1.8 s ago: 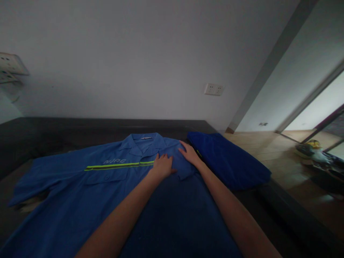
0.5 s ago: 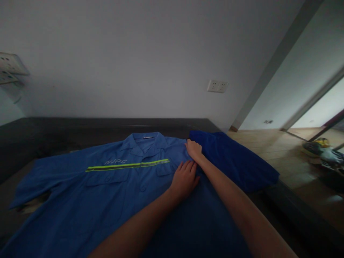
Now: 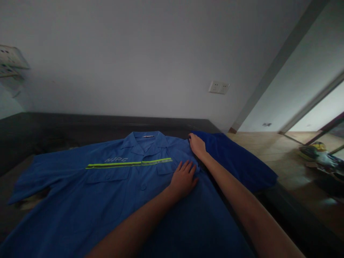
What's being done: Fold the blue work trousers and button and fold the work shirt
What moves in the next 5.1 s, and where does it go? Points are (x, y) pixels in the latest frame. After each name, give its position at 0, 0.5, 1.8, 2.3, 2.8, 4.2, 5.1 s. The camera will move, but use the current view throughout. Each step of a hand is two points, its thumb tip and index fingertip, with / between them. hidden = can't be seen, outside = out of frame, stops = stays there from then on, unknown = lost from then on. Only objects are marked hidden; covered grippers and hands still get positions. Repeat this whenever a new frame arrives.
light blue work shirt: (129, 197) (130, 196) (133, 196) (115, 206) (125, 205) (130, 202) (125, 204)
left hand: (198, 178)/(196, 166) (190, 171)/(189, 162) (28, 165)/(24, 163) unknown
right hand: (189, 140)/(188, 137) (180, 147)/(180, 144) (148, 153)/(147, 138) (67, 180)/(91, 151) unknown

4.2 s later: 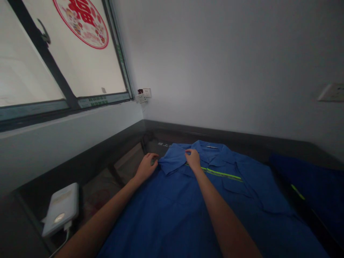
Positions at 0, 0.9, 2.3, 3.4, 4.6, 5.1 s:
light blue work shirt: (193, 199) (189, 198) (196, 205) (193, 208) (192, 214) (192, 215)
left hand: (157, 161)/(160, 159) (166, 170)/(167, 160) (166, 173)/(167, 164) (120, 210)/(119, 211) (144, 251)/(149, 242) outside
right hand: (187, 154)/(186, 151) (171, 150)/(172, 145) (172, 159)/(174, 153) (173, 156)/(172, 157) (169, 153)/(172, 151) (174, 152)/(177, 151)

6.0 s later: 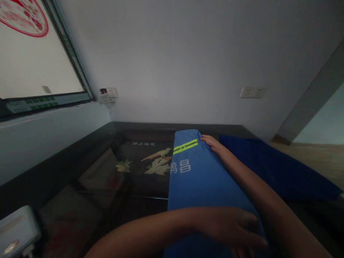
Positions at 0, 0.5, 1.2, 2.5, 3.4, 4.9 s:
light blue work shirt: (202, 183) (212, 189) (216, 192) (224, 222) (227, 227) (206, 202)
left hand: (265, 252)/(258, 257) outside outside outside outside (183, 140)/(180, 138)
right hand: (200, 141)/(195, 139) (216, 149)/(216, 150) (225, 156)/(221, 151) outside outside outside

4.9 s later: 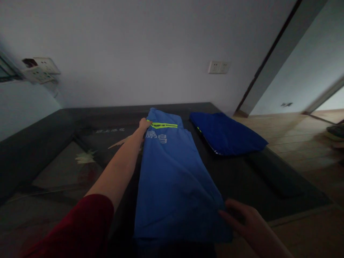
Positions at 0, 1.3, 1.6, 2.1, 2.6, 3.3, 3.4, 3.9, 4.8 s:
light blue work shirt: (173, 172) (171, 171) (170, 172) (168, 173) (169, 173) (168, 179) (168, 179) (170, 176) (172, 180)
left hand: (153, 120)/(151, 119) (138, 236)/(135, 220) (133, 237)/(130, 225) (130, 238)/(129, 221) (130, 243)/(127, 228) (126, 251)/(130, 242) (130, 252)/(132, 246) (131, 248)/(139, 237) (133, 237)/(138, 226)
right hand: (219, 210)/(225, 220) (230, 209)/(225, 198) (224, 213)/(226, 205) (226, 218)/(221, 210) (225, 232)/(205, 220) (231, 209)/(216, 201) (228, 209)/(214, 200) (236, 225)/(219, 218) (227, 228)/(215, 212)

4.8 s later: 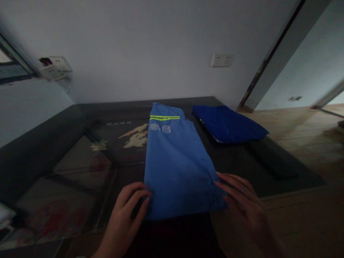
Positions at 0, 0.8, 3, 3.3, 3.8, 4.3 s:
light blue work shirt: (176, 159) (177, 162) (173, 147) (174, 149) (173, 151) (176, 154)
left hand: (145, 201)/(149, 194) (154, 196)/(164, 180) (198, 185)/(213, 185) (201, 193)/(217, 187) (204, 200)/(220, 189) (207, 201)/(220, 199)
right hand: (223, 195)/(214, 183) (207, 188)/(201, 172) (179, 116)/(179, 112) (181, 128)/(182, 123) (181, 129)/(182, 124) (182, 132)/(182, 127)

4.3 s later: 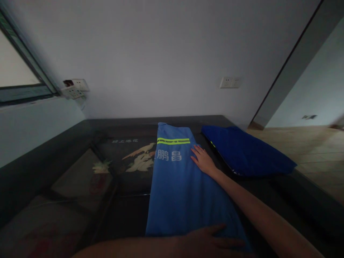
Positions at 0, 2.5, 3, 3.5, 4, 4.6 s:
light blue work shirt: (185, 186) (172, 173) (171, 175) (171, 172) (171, 171) (172, 176)
right hand: (191, 156)/(191, 150) (168, 127)/(169, 129) (167, 126)/(168, 128) (166, 127)/(169, 128) (167, 124)/(169, 125) (167, 127)/(168, 124)

